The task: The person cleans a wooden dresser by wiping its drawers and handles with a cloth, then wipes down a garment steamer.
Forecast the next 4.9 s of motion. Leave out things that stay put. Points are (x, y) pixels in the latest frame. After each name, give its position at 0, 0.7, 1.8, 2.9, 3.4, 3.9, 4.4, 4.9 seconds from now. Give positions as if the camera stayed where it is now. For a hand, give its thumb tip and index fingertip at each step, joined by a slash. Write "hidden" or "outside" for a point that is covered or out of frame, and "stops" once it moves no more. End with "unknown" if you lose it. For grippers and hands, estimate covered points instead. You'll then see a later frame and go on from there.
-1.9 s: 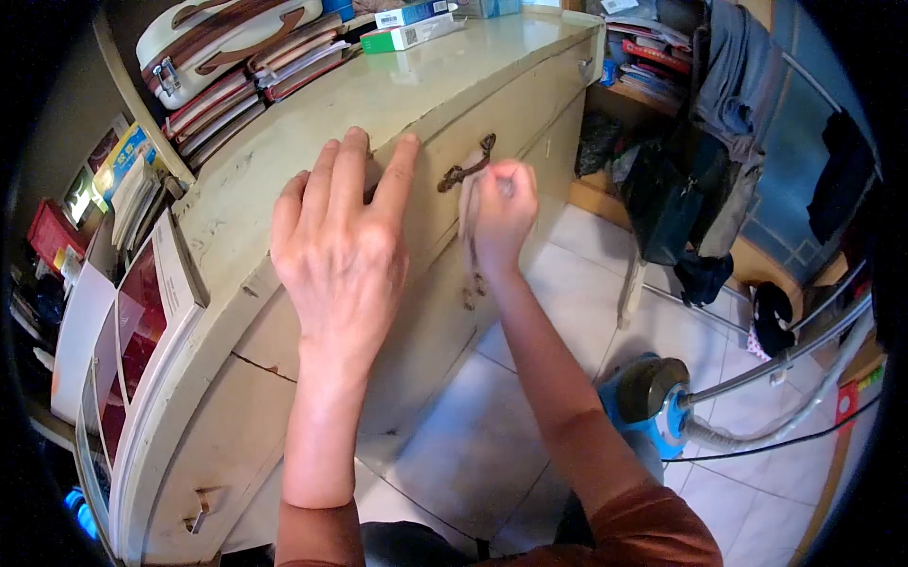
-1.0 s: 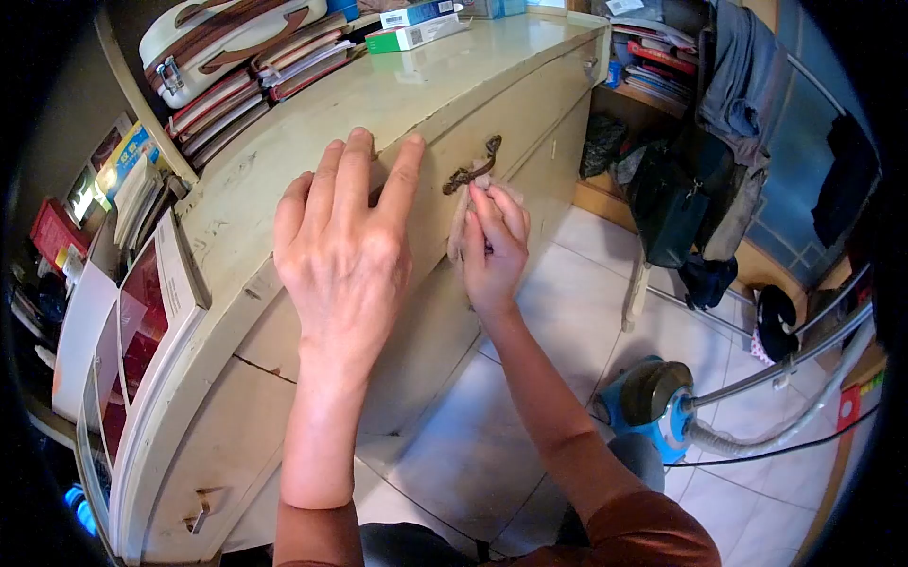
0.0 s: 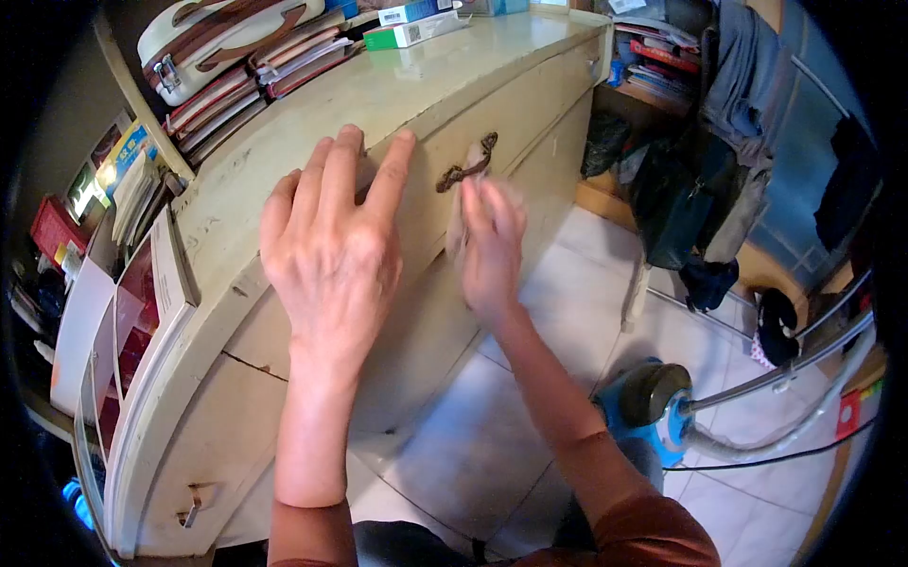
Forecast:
pale lilac cleaning cloth: (461, 210) (502, 193) (512, 159) (482, 117) (550, 130) (527, 100) (516, 144) (523, 110)
left hand: (366, 200)/(397, 143) (359, 200)/(404, 139) (353, 203)/(404, 135) (366, 205)/(401, 133) (384, 168)/(404, 125) (379, 177)/(404, 126) (373, 185)/(407, 122) (384, 180)/(392, 123)
right hand: (475, 225)/(469, 184) (514, 164)/(520, 133) (512, 120)/(516, 115) (478, 128)/(479, 113) (567, 95)/(570, 92) (529, 100)/(533, 99) (525, 123)/(529, 117) (535, 57)/(540, 54)

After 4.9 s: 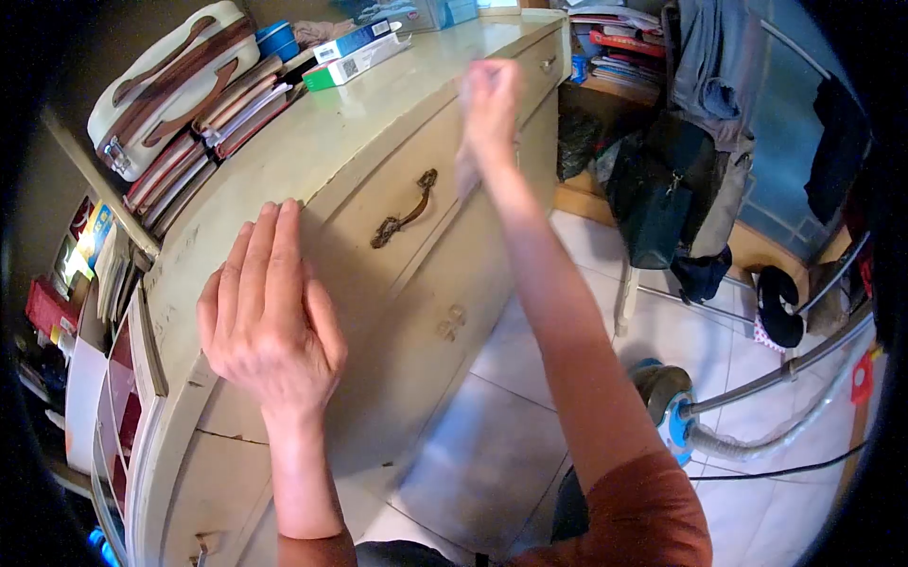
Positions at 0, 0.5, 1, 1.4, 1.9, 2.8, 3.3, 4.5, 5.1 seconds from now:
pale lilac cleaning cloth: (467, 135) (423, 188) (413, 184) (481, 108) (420, 292) (443, 297) (444, 365) (428, 380) (420, 388)
left hand: (296, 266)/(291, 207) (293, 266)/(223, 185) (240, 280)/(232, 234) (290, 252)/(282, 203) (296, 252)/(291, 199) (298, 245)/(301, 199) (297, 247)/(297, 204) (298, 245)/(297, 199) (299, 247)/(301, 195)
right hand: (471, 73)/(477, 69) (326, 180)/(329, 160) (417, 102)/(423, 94) (496, 56)/(510, 53) (403, 304)/(428, 272) (418, 326)/(434, 293) (428, 386)/(439, 354) (437, 375)/(442, 346) (431, 374)/(436, 349)

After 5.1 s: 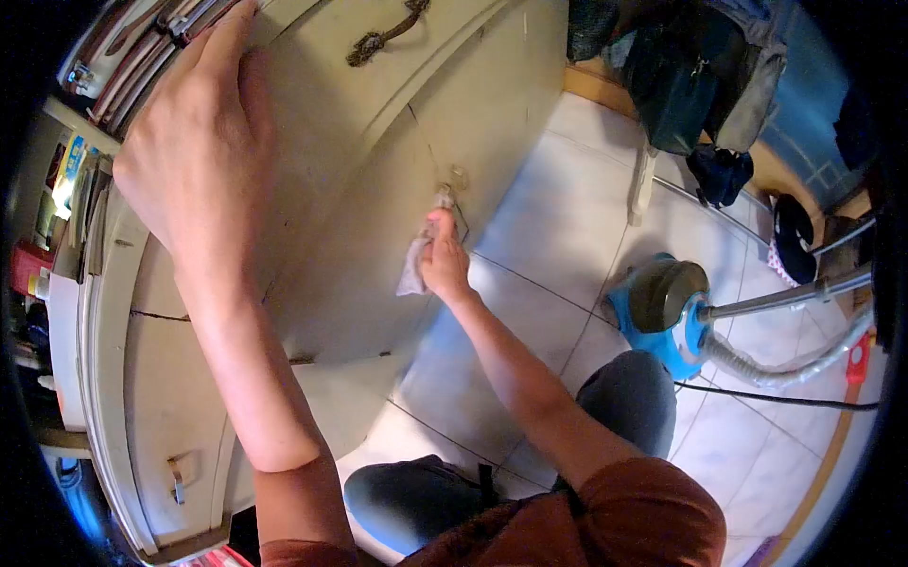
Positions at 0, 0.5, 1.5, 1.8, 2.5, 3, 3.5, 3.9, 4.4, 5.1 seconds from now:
pale lilac cleaning cloth: (417, 261) (427, 258) (430, 213) (426, 203) (464, 187) (440, 197) (449, 202) (456, 196) (465, 198) (467, 167)
left hand: (250, 53)/outside (245, 55)/(251, 4) (248, 51)/(253, 1) (252, 49)/outside (243, 58)/(246, 4) (233, 59)/(230, 18) (241, 83)/outside (409, 313)/(427, 270) (377, 321)/(385, 268) (375, 321)/(393, 272)
right hand: (429, 245)/(434, 215) (430, 264)/(434, 239) (440, 179)/(443, 178) (435, 160)/(438, 162) (483, 157)/(492, 151) (446, 168)/(449, 167) (452, 158)/(458, 159) (466, 164)/(468, 162) (467, 175)/(471, 173) (463, 148)/(466, 149)

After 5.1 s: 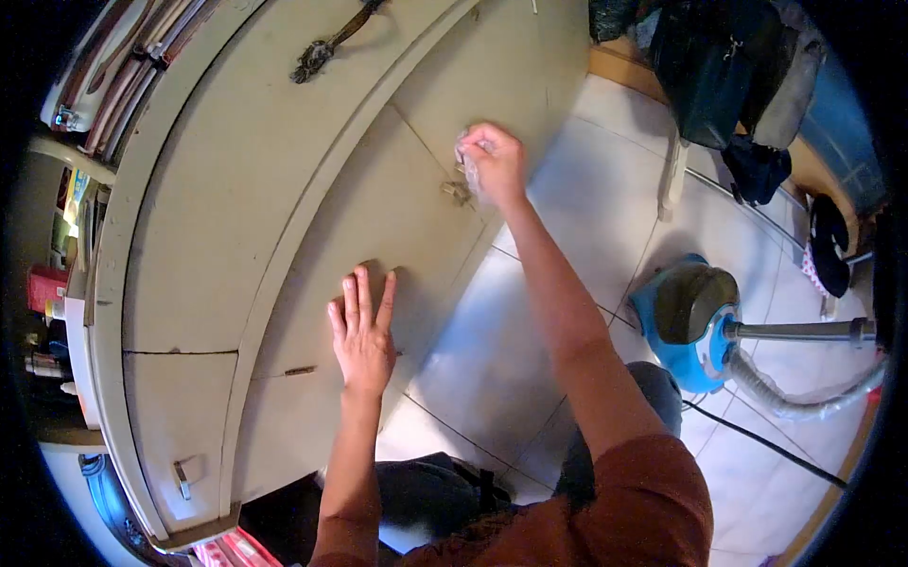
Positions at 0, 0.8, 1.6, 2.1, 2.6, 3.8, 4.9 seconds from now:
pale lilac cleaning cloth: (471, 166) (463, 149) (459, 161) (455, 211) (453, 223) (452, 231) (449, 230)
right hand: (466, 145)/(469, 146) (455, 133)/(458, 125) (460, 142)/(468, 137) (464, 196)/(468, 188) (457, 221)/(464, 179) (457, 222)/(456, 172) (438, 244)/(446, 208)

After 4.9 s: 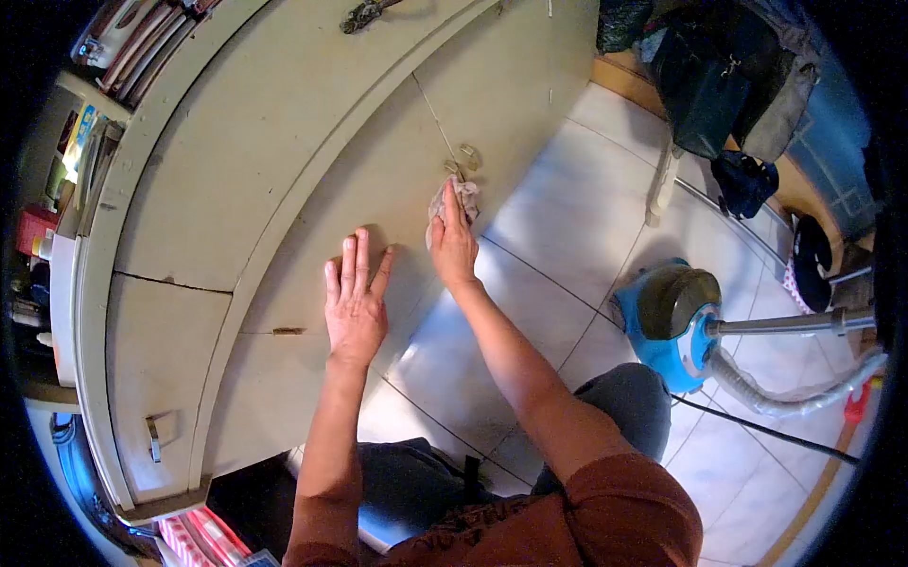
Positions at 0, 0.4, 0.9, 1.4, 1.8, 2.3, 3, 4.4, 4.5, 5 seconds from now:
pale lilac cleaning cloth: (448, 206) (482, 178) (470, 137) (481, 145) (463, 136) (472, 143) (476, 123) (443, 175) (442, 176) (436, 190)
right hand: (436, 219)/(448, 184) (491, 163)/(496, 150) (479, 133)/(478, 131) (478, 135)/(478, 132) (467, 129)/(464, 124) (474, 124)/(475, 121) (464, 133)/(460, 125) (430, 187)/(448, 158) (427, 194)/(446, 165) (427, 196)/(441, 164)

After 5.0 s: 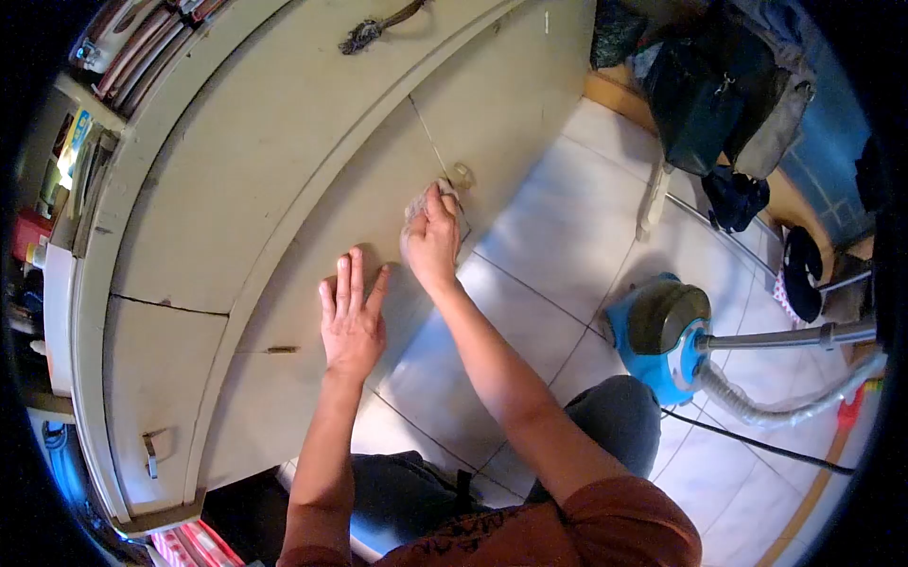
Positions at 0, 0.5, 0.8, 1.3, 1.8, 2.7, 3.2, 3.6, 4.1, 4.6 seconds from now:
pale lilac cleaning cloth: (430, 210) (451, 192) (450, 207) (462, 203) (476, 168) (459, 216) (401, 326) (379, 251) (425, 182) (414, 303)
left hand: (371, 316)/(387, 269) (368, 316)/(384, 271) (371, 318)/(384, 271) (373, 316)/(388, 269) (372, 315)/(387, 271) (373, 316)/(389, 271) (379, 337)/(395, 307) (402, 438)/(417, 430) (418, 461)/(441, 451) (388, 331)/(387, 302)
right hand: (421, 216)/(435, 183) (456, 209)/(457, 176) (457, 206)/(456, 176) (466, 216)/(462, 190) (444, 182)/(449, 181) (459, 218)/(477, 200) (378, 331)/(390, 319) (349, 279)/(359, 243) (397, 207)/(416, 174) (406, 294)/(411, 278)

